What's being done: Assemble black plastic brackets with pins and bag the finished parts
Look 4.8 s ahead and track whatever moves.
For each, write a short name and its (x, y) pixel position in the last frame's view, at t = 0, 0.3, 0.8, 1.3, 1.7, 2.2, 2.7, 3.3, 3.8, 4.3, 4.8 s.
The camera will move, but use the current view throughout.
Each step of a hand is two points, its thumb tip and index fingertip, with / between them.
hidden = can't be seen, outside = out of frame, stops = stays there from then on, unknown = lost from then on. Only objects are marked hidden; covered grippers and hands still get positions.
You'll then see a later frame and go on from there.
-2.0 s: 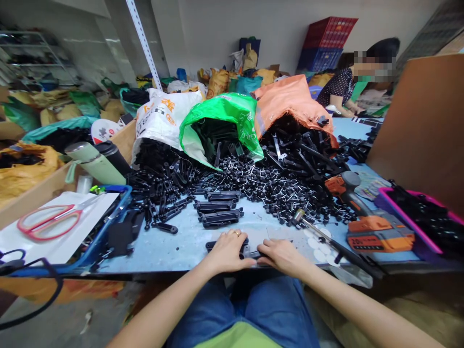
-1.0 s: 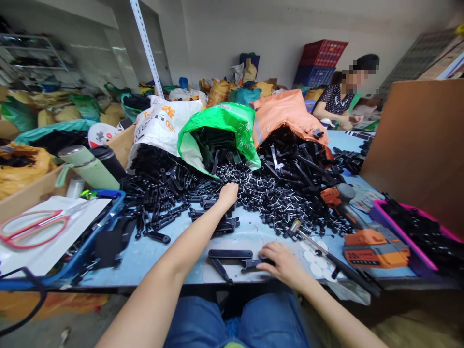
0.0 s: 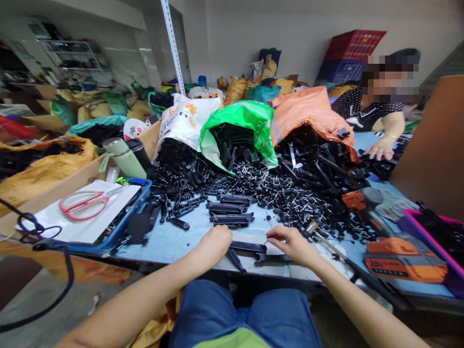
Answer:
black plastic folding bracket: (246, 247) (249, 247) (251, 251) (254, 254) (268, 310) (239, 239) (233, 234) (234, 230) stops
left hand: (215, 237)/(219, 241) (220, 239)/(220, 243) (256, 267)/(251, 243) (254, 265)/(251, 244) (241, 293)/(251, 300) (229, 247)/(234, 234) (201, 230)/(206, 215) (223, 256)/(220, 257) (230, 253)/(230, 253) (228, 242)/(227, 244) (219, 239)/(217, 245)
right hand: (262, 238)/(259, 238) (260, 244)/(256, 247) (261, 262)/(256, 244) (264, 264)/(259, 247) (277, 287)/(257, 289) (248, 187)/(247, 185) (248, 161)/(251, 165) (274, 257)/(264, 236) (225, 213)/(224, 200) (228, 210)/(227, 197) (270, 260)/(263, 240)

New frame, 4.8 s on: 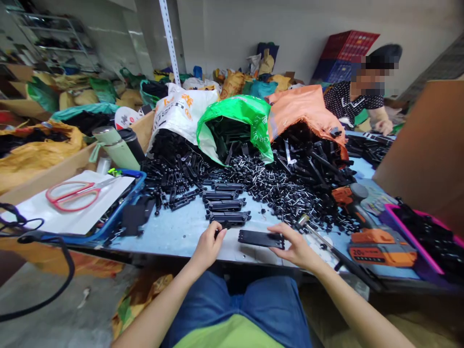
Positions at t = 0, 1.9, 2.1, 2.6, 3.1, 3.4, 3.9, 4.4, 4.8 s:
black plastic folding bracket: (261, 239) (233, 241) (233, 239) (235, 241) (235, 244) (252, 242) (246, 240) (246, 241) (250, 244)
black plastic bracket arm: hidden (307, 179) (275, 225) (272, 253) (271, 251) (277, 252) (277, 252) hidden hidden
left hand: (216, 230)/(214, 235) (233, 242)/(236, 231) (237, 240)/(239, 235) (247, 253)/(244, 236) (256, 260)/(247, 241) (266, 212)/(265, 212) (221, 230)/(219, 234) (223, 234)/(224, 230) (241, 249)/(241, 232)
right hand: (264, 248)/(257, 230) (287, 193)/(287, 187) (274, 235)/(268, 226) (260, 257)/(263, 253) (264, 254)/(266, 250) (271, 231)/(268, 228) (267, 223)/(262, 220) (259, 239)/(255, 235) (260, 256)/(255, 239)

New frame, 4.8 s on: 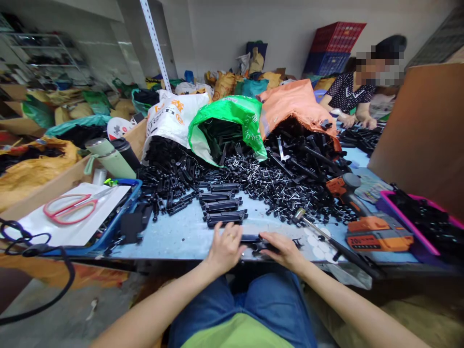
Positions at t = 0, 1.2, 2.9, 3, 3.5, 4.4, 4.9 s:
black plastic folding bracket: (246, 241) (261, 283) (219, 239) stops
orange cordless drill: (361, 213) (361, 213) (341, 187) (306, 179) (211, 165) (201, 183) (194, 201)
left hand: (235, 246)/(236, 230) (236, 303)/(242, 259) (232, 205)/(221, 191) (233, 205)/(222, 191) unknown
right hand: (255, 252)/(249, 236) (245, 236)/(243, 222) (310, 179)/(315, 181) (278, 181)/(279, 184) (204, 178)/(206, 176) (199, 197)/(203, 195) (193, 214)/(200, 210)

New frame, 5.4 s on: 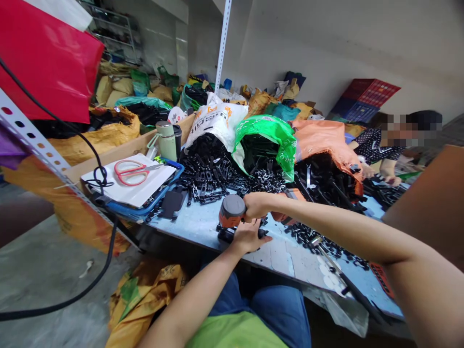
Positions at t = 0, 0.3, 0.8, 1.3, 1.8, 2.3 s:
orange cordless drill: (254, 211) (250, 214) (299, 195) (300, 198) (303, 209) (305, 222)
left hand: (263, 238)/(252, 219) (262, 238)/(253, 218) (252, 210)/(248, 198) (252, 209)/(249, 198) (260, 231)/(252, 214) (250, 256)/(250, 226)
right hand: (240, 222)/(241, 218) (238, 226)/(237, 223) (275, 197)/(275, 196) (281, 206)/(279, 205) (283, 217)/(280, 216) (284, 232)/(285, 230)

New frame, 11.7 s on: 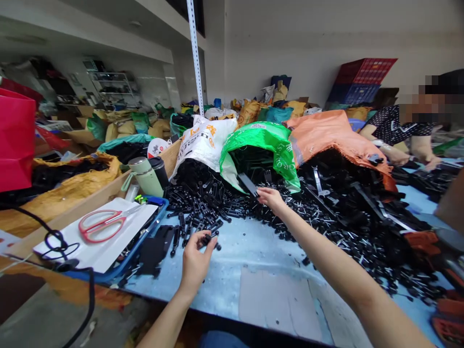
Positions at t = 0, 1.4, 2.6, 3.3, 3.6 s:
flat black plastic bracket body: (248, 185) (284, 284) (269, 292) (262, 284) (269, 294)
small black plastic strut: (206, 239) (278, 285) hidden (250, 293) (251, 302)
left hand: (205, 238)/(200, 234) (264, 288)/(264, 265) (261, 291)/(245, 279) (244, 303)/(237, 304) (245, 293)/(232, 299)
right hand: (248, 193)/(248, 192) (277, 289)/(269, 261) (293, 241)/(289, 228) (251, 296)/(248, 278) (265, 269)/(262, 255)

